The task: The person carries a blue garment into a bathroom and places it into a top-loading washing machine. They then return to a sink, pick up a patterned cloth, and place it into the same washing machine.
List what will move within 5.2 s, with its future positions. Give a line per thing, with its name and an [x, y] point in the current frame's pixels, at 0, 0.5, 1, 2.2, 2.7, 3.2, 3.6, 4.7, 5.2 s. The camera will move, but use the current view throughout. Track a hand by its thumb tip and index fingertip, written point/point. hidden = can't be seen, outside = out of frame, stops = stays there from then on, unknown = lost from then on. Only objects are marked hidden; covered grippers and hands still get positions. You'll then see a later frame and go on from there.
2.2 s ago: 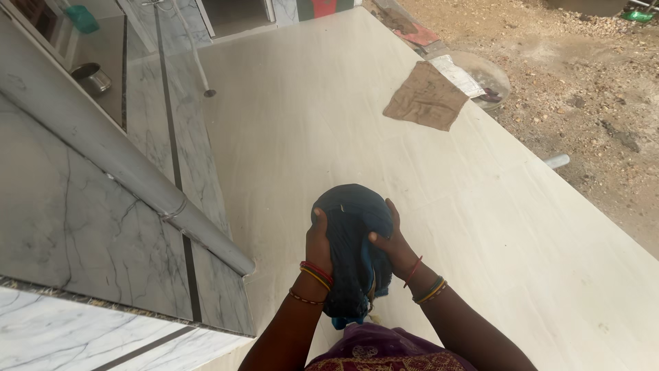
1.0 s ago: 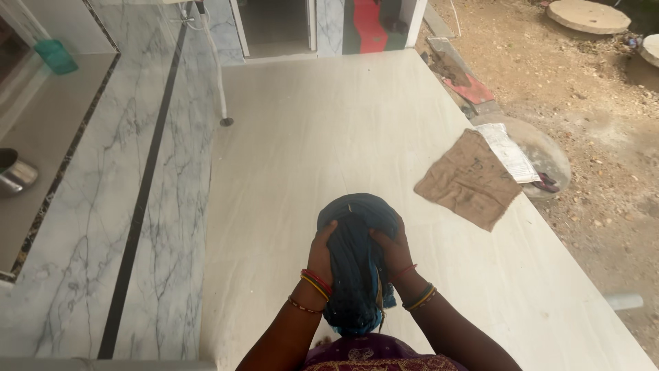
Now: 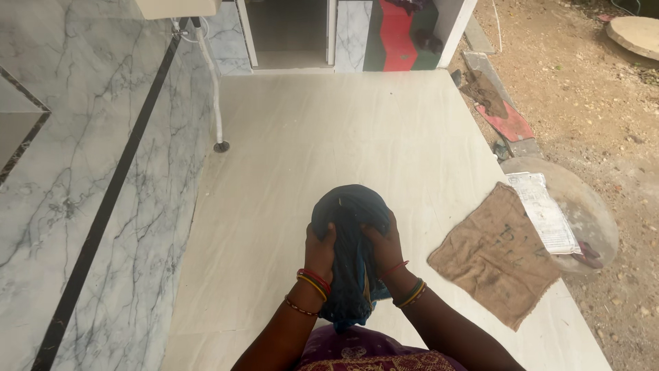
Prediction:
blue garment with drawstring: [351, 247] [313, 145] [305, 89] outside outside outside outside outside outside
left hand: [331, 222]/[329, 217] [297, 126]/[297, 125] [290, 70]/[291, 73] outside outside outside outside outside outside
right hand: [364, 225]/[372, 204] [327, 126]/[332, 111] [318, 75]/[329, 61] outside outside outside outside outside outside

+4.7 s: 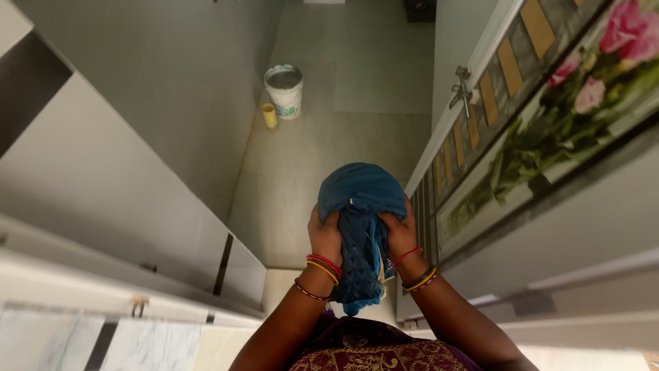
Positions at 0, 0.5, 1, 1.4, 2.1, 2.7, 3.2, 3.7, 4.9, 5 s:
blue garment with drawstring: [361, 229] [333, 151] [334, 129] [357, 108] [330, 80] [352, 69] [341, 56] [343, 48] outside outside
left hand: [335, 209]/[336, 197] [310, 127]/[313, 119] [315, 105]/[315, 98] [338, 84]/[339, 80] [312, 58]/[315, 54] [334, 51]/[334, 47] [326, 36]/[325, 33] [332, 26]/[334, 27] outside outside
right hand: [382, 213]/[389, 188] [353, 139]/[364, 119] [353, 115]/[361, 97] [375, 92]/[381, 78] [346, 66]/[354, 54] [366, 56]/[372, 43] [354, 41]/[360, 31] [357, 37]/[360, 29] outside outside

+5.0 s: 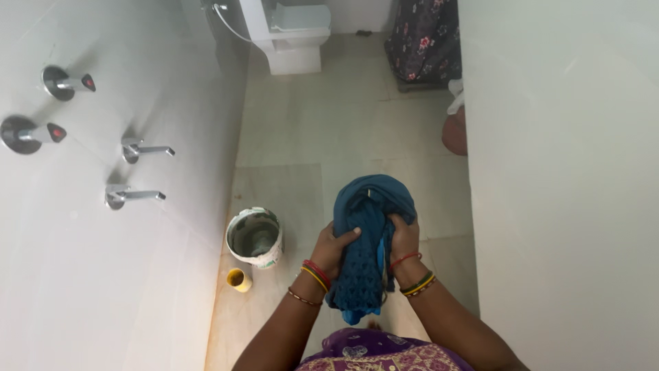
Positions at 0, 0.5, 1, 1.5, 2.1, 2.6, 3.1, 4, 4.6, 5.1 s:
blue garment with drawstring: [369, 239] [372, 156] [349, 106] [340, 69] [352, 23] outside outside outside outside outside
left hand: [358, 230]/[357, 220] [359, 144]/[355, 140] [336, 88]/[335, 86] [327, 56]/[324, 55] [340, 14]/[336, 13] outside outside outside outside outside
right hand: [390, 214]/[389, 203] [389, 137]/[387, 129] [363, 88]/[368, 81] [350, 54]/[356, 46] [360, 8]/[364, 1] outside outside outside outside outside

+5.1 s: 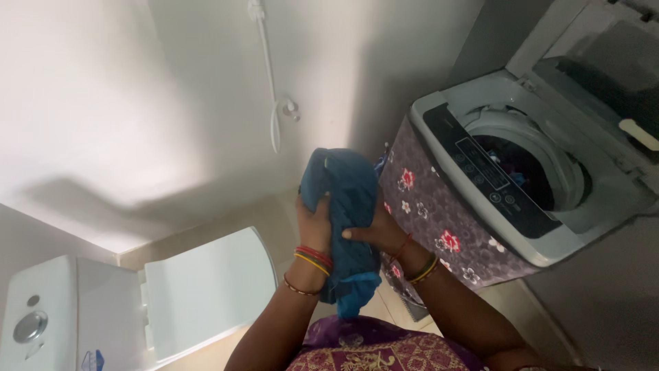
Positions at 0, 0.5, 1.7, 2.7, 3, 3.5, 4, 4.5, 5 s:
blue garment with drawstring: [347, 221] [355, 155] [462, 96] [520, 100] [532, 102] [540, 133] [526, 144] [511, 145] [524, 139]
left hand: [325, 197]/[316, 185] [346, 133]/[343, 118] [435, 117]/[439, 75] [495, 87]/[507, 91] [522, 88]/[533, 75] [545, 109]/[559, 111] [539, 134]/[551, 111] [524, 132]/[531, 127] [518, 130]/[510, 127]
right hand: [345, 234]/[359, 178] [354, 161]/[362, 134] [479, 97]/[475, 88] [537, 88]/[560, 82] [547, 106]/[566, 97] [557, 133]/[587, 126] [552, 147]/[581, 152] [508, 147]/[566, 150] [549, 133]/[575, 128]

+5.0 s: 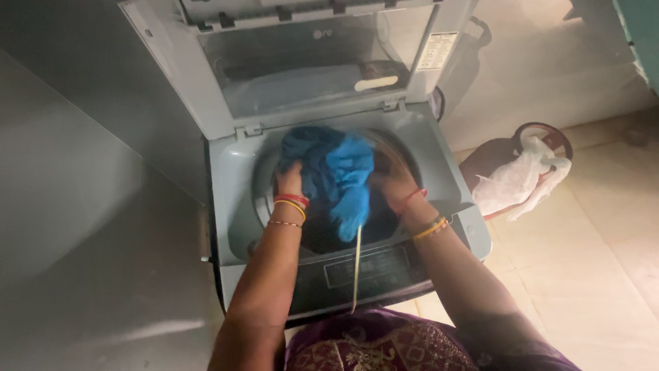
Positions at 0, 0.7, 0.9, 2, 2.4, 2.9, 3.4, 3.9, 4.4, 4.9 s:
blue garment with drawstring: [329, 177] [341, 179] [338, 182] [337, 188] [336, 182] [339, 189] [340, 193] [338, 183] [342, 174] [341, 173]
left hand: [298, 162]/[284, 161] [314, 172]/[302, 153] [327, 175]/[304, 151] [324, 166]/[314, 158] [318, 163]/[308, 153] [324, 169]/[322, 162] [324, 169]/[330, 172] [327, 172]/[323, 164] [335, 189]/[329, 175] [324, 207]/[332, 187]
right hand: [366, 180]/[364, 145] [366, 97]/[371, 75] [344, 114]/[342, 104] [352, 177]/[346, 152] [371, 215]/[369, 205] [353, 155]/[351, 144] [351, 162]/[355, 153] [346, 173]/[348, 163] [349, 195]/[345, 185] [346, 206]/[338, 196]

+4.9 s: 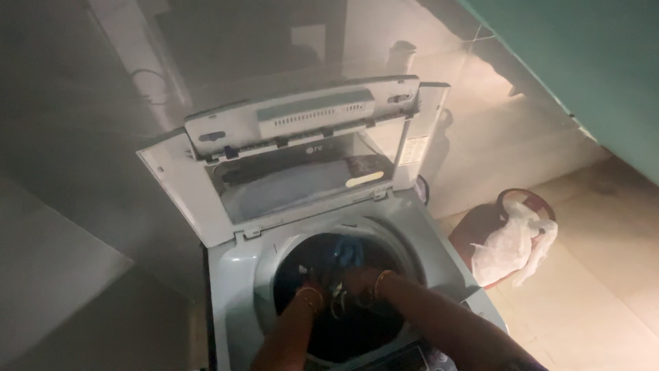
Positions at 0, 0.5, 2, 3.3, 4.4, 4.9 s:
blue garment with drawstring: [340, 263] [334, 273] [341, 272] [347, 315] stops
left hand: [325, 301]/[332, 276] [331, 320]/[328, 306] [333, 280]/[333, 264] [351, 313]/[340, 277] [349, 334]/[345, 297] [350, 328]/[344, 297]
right hand: [349, 299]/[339, 288] [346, 304]/[343, 299] [346, 272]/[344, 267] [355, 306]/[346, 282] [354, 328]/[354, 296] [355, 331]/[359, 299]

